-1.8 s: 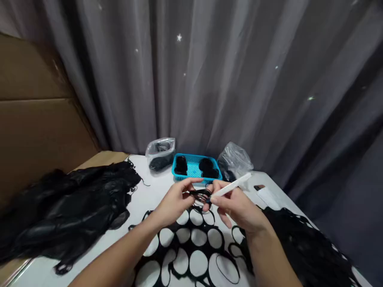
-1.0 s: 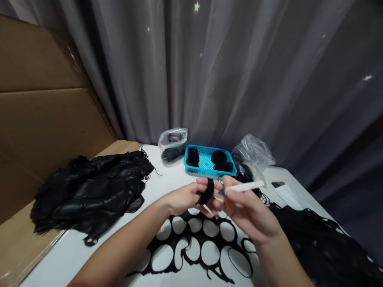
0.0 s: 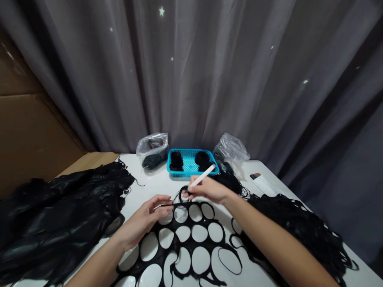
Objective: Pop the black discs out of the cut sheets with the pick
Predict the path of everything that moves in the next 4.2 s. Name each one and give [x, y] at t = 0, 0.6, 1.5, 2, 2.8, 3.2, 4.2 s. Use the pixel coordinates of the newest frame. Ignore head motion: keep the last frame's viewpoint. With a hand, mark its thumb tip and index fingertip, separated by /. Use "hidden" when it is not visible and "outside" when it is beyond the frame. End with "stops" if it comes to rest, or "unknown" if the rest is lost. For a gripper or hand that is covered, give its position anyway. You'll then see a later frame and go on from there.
white pick tool: [200, 178] [212, 164] [300, 223] [281, 225] [236, 230] [227, 219] [280, 240]
bunch of thin black rings: [185, 194] [206, 168] hidden hidden hidden hidden hidden
black cut sheet with empty holes: [183, 243] [183, 243] [254, 277] hidden hidden hidden hidden
black cut sheet of discs: hidden hidden hidden [88, 215] [143, 277] [172, 243] [178, 238]
left hand: [170, 211]/[171, 200] [154, 209]/[157, 209] [196, 225]/[195, 217] [108, 207]/[105, 203] [147, 214]/[158, 196] [135, 248]/[142, 221] [159, 257]/[166, 249]
right hand: [187, 190]/[195, 187] [209, 167]/[209, 168] [265, 234]/[258, 224] unknown

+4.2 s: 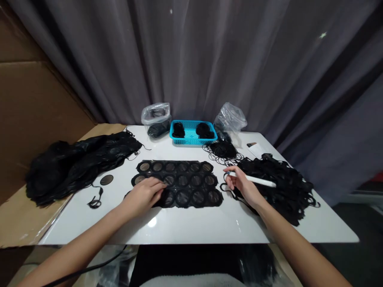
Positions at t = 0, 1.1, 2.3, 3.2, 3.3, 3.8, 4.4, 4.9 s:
white pick tool: [253, 179] [217, 160] [228, 165] [215, 189] [217, 190] [233, 193] [229, 200] [232, 188]
left hand: [161, 190]/[167, 188] [204, 196]/[206, 175] [205, 200]/[207, 181] [204, 204]/[208, 188] [203, 204]/[208, 188] [203, 219]/[213, 203] [203, 218]/[213, 204] [194, 221]/[203, 202]
right hand: [235, 168]/[226, 173] [207, 164]/[210, 167] [218, 166]/[217, 170] [213, 181]/[210, 183] [224, 171]/[221, 175] [218, 196]/[218, 200] [214, 201]/[211, 201] [220, 185]/[217, 187]

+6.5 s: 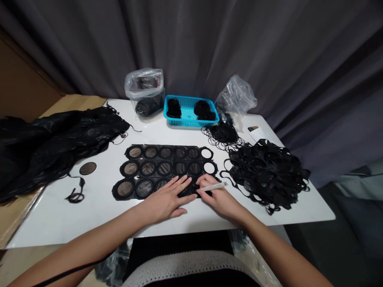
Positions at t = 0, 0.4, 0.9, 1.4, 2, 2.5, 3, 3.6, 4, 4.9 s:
white pick tool: [212, 187] [210, 177] [206, 165] [206, 164] [263, 154] [234, 157] [280, 158] [202, 148] [199, 148] [188, 149]
left hand: [186, 211]/[198, 196] [185, 211]/[197, 197] [187, 190]/[193, 175] [186, 192]/[193, 177] [188, 188]/[192, 177] [193, 166]/[197, 161] [180, 174]/[184, 162] [182, 181]/[187, 164] unknown
right hand: [200, 190]/[199, 192] [212, 182]/[206, 182] [196, 166]/[193, 169] [195, 168]/[195, 172] [240, 150]/[238, 156] [221, 160]/[219, 165] [264, 159]/[263, 163] [193, 153]/[192, 155] [192, 153]/[192, 156] [177, 155]/[177, 158]

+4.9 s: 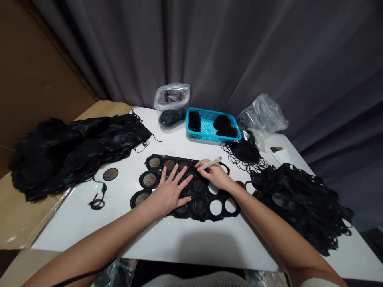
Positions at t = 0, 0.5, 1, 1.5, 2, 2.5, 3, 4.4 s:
white pick tool: [209, 164] [210, 163] [210, 164] [209, 164] [232, 160] [214, 180] [208, 187] [204, 231]
right hand: [198, 169]/[197, 172] [199, 168]/[198, 172] [198, 168]/[199, 172] [197, 169]/[197, 172] [219, 158]/[216, 161] [199, 185]/[202, 190] [196, 190]/[195, 194] [202, 215]/[196, 218]

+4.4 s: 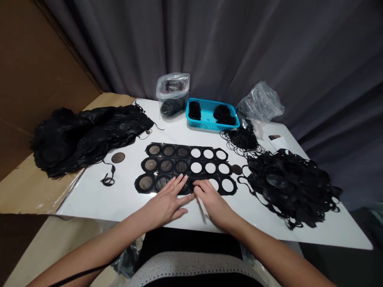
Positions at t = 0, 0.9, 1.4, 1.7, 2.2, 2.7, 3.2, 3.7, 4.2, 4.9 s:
white pick tool: [202, 204] [196, 182] [192, 184] [193, 183] [193, 173] [192, 165] [191, 164] [214, 149] [192, 147] [186, 156]
left hand: [185, 210]/[197, 195] [173, 214]/[181, 198] [171, 214]/[180, 198] [171, 214]/[180, 198] [170, 212]/[179, 199] [174, 190]/[180, 177] [173, 193]/[180, 179] [172, 194]/[179, 180] [175, 175]/[178, 159] [174, 175]/[179, 161]
right hand: [200, 192]/[194, 194] [184, 184]/[180, 188] [180, 191]/[182, 196] [180, 191]/[184, 196] [187, 187]/[182, 190] [182, 168]/[182, 171] [181, 170]/[183, 174] [199, 151]/[199, 157] [181, 151]/[181, 154] [178, 156]/[178, 159]

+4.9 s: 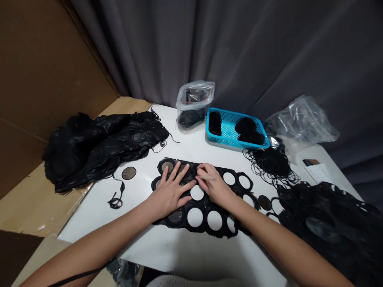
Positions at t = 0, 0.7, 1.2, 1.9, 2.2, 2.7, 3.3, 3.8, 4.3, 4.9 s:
white pick tool: [205, 177] [196, 167] [195, 166] [185, 158] [178, 162] [176, 165] [171, 175] [301, 175] outside [178, 183]
left hand: [189, 196]/[197, 181] [178, 197]/[181, 179] [178, 198]/[182, 180] [169, 190]/[166, 173] [166, 192]/[164, 178] [166, 192]/[164, 177] [165, 191]/[164, 178] [161, 186]/[162, 175] [152, 200]/[154, 192] [160, 217]/[160, 200]
right hand: [196, 176]/[195, 179] [184, 169]/[183, 173] [183, 173]/[186, 177] [178, 160]/[175, 162] [167, 170]/[169, 173] [165, 172]/[169, 175] [166, 172]/[162, 175] [275, 167]/[278, 170] outside [163, 191]/[165, 193]

